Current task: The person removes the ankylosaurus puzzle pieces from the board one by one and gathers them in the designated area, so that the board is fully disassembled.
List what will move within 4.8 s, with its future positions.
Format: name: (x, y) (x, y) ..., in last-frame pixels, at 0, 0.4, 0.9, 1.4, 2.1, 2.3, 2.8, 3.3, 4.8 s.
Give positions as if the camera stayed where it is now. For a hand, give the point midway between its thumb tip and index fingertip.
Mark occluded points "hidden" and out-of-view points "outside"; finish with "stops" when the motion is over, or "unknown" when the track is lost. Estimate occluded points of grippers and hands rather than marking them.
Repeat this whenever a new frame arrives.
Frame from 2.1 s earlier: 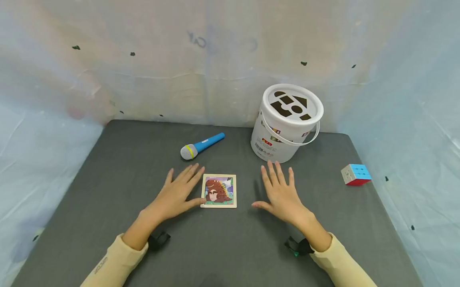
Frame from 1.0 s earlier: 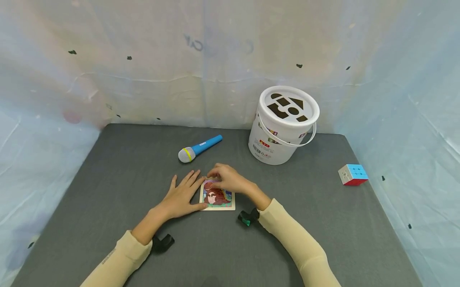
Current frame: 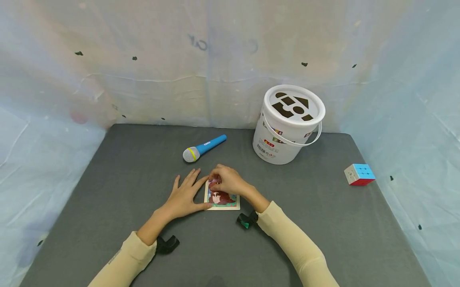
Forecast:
pink and brown corner puzzle piece: (213, 183) (213, 183) (213, 183) (213, 183) (213, 183) (214, 182) (215, 178) (221, 174) (250, 180)
right hand: (206, 185) (206, 184) (205, 185) (206, 184) (205, 183) (206, 184) (209, 178) (215, 173) (246, 179)

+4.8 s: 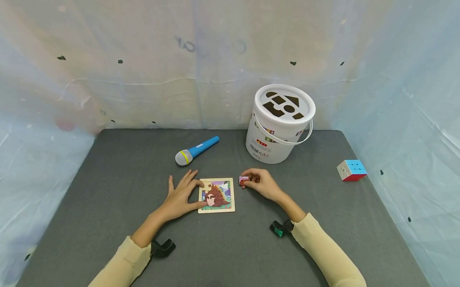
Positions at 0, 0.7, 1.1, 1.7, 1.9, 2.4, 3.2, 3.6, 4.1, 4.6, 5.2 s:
right hand: (240, 180) (239, 182) (238, 183) (239, 183) (239, 184) (239, 184) (228, 178) (208, 187) stops

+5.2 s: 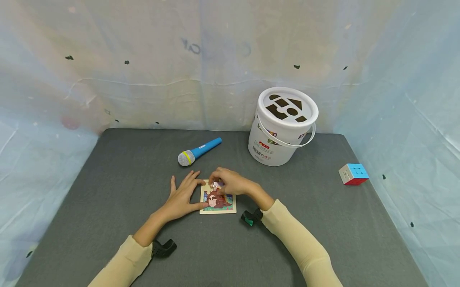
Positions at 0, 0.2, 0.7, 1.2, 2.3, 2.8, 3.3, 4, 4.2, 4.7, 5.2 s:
purple and brown edge puzzle piece: (217, 186) (218, 186) (217, 185) (218, 186) (228, 179) (251, 179) (260, 183) stops
right hand: (208, 190) (208, 188) (211, 183) (212, 186) (224, 177) (246, 177) (257, 181) (258, 184) stops

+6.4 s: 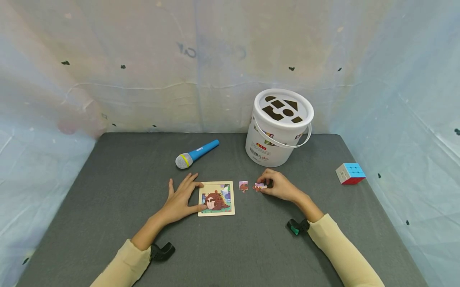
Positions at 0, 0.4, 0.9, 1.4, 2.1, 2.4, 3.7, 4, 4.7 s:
right hand: (255, 189) (246, 184) (221, 191) stops

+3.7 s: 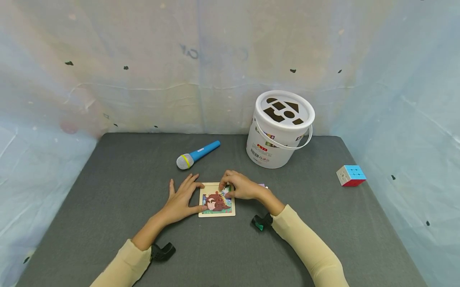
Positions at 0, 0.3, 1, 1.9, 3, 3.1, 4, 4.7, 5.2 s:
white, purple and green corner puzzle piece: (226, 190) (226, 190) (226, 189) (226, 189) (263, 183) (269, 183) (279, 187) stops
right hand: (219, 195) (218, 194) (219, 192) (219, 190) (257, 181) (264, 180) (274, 184) stops

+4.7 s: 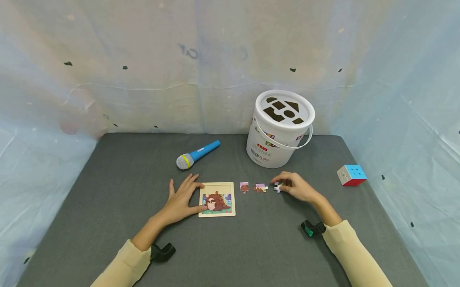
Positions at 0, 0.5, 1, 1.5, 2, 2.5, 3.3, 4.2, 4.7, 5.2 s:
right hand: (272, 186) (272, 186) (273, 186) (272, 187) (273, 187) (273, 187) (273, 188) (246, 182) (213, 190) (202, 198)

